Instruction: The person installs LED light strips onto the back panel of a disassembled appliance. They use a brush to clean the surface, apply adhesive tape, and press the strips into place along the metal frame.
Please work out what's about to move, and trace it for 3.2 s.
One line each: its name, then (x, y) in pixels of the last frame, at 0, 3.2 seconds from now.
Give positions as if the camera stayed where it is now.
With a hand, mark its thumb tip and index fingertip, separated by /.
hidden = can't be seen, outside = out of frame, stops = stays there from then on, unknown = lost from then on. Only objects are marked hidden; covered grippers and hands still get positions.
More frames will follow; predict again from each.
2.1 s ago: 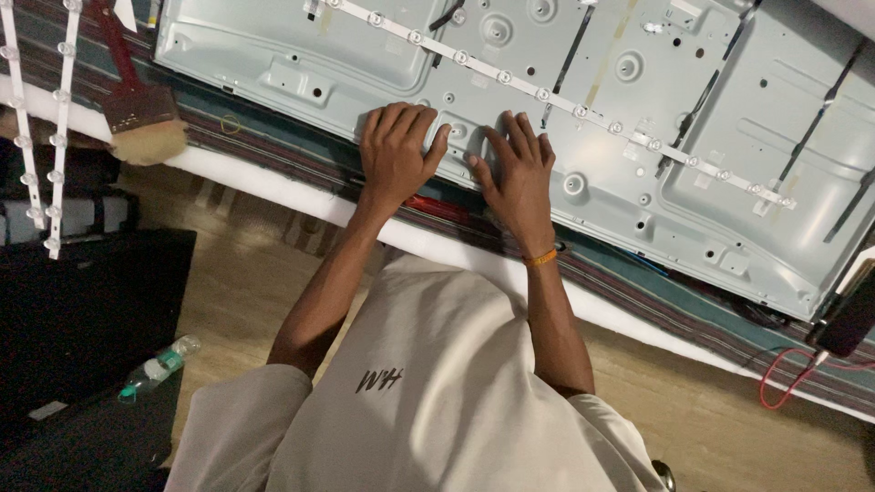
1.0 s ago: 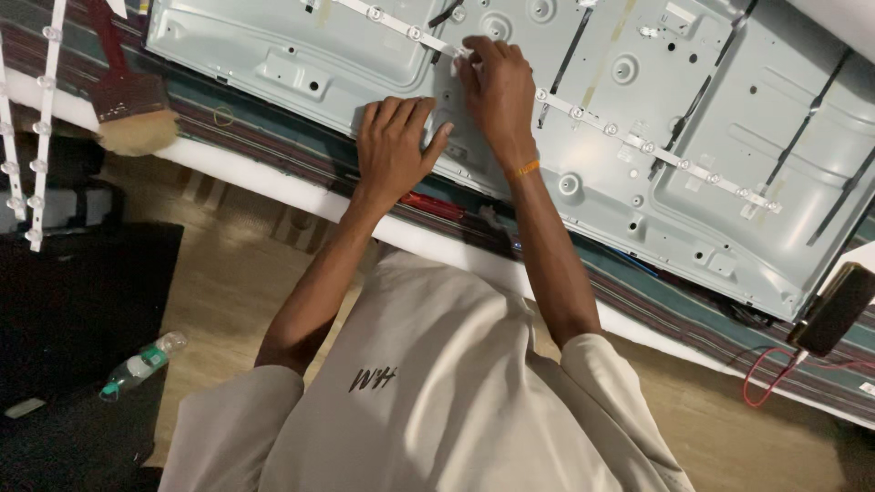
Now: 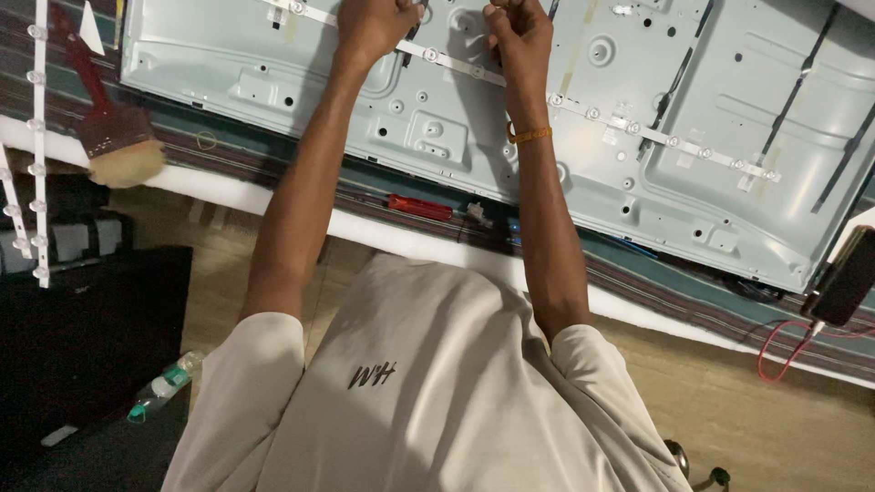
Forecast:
right hand: (491, 0)/(492, 5) (537, 251)/(538, 243)

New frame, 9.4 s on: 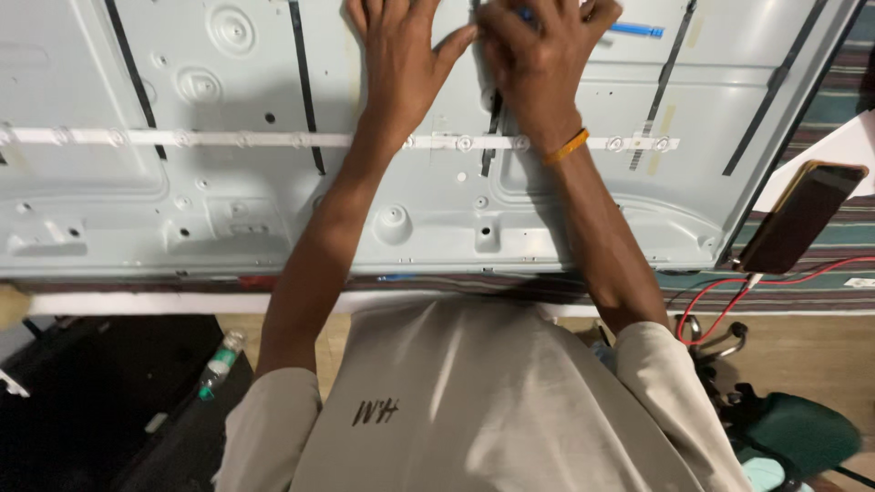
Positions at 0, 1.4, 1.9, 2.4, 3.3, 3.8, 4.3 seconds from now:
right hand: (499, 28)/(495, 5) (489, 21)/(491, 10) (489, 21)/(486, 12) (490, 20)/(491, 10) (484, 20)/(483, 14) (488, 19)/(485, 11) (490, 13)/(492, 9)

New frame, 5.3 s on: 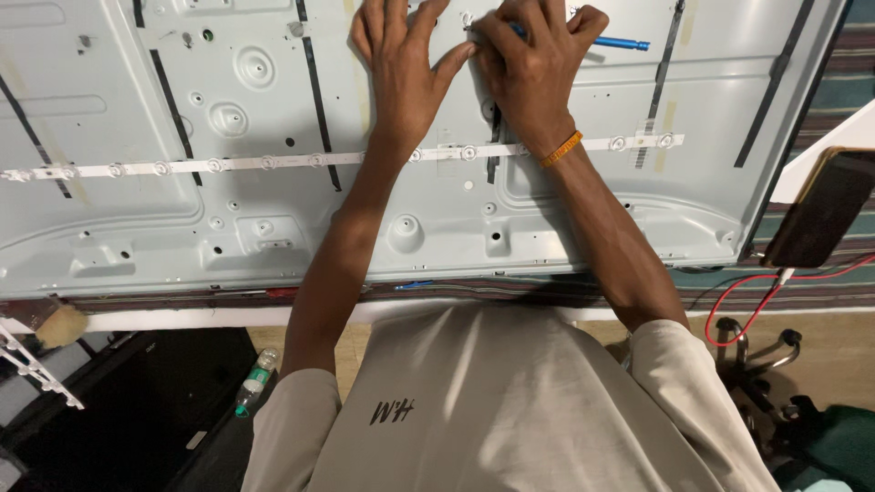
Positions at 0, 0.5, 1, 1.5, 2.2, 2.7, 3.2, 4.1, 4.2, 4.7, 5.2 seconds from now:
blue-handled scraper tool: (607, 41) (607, 36) (605, 33) (613, 38) (609, 41) (605, 37) (606, 33) (706, 42) (704, 41) (705, 44) (699, 50)
left hand: (474, 48)/outside (474, 48)/outside (474, 51)/outside (475, 53)/outside (476, 52)/outside (475, 52)/outside (475, 52)/outside (568, 39)/outside (565, 38)/outside (555, 49)/outside (554, 51)/outside
right hand: (486, 29)/(484, 26) (481, 28)/(479, 24) (477, 31)/(477, 26) (500, 33)/(489, 23) (490, 33)/(488, 24) (482, 30)/(482, 24) (475, 29)/(480, 18) (586, 17)/(587, 7) (584, 16)/(585, 7) (591, 26)/(586, 13) (581, 29)/(577, 22)

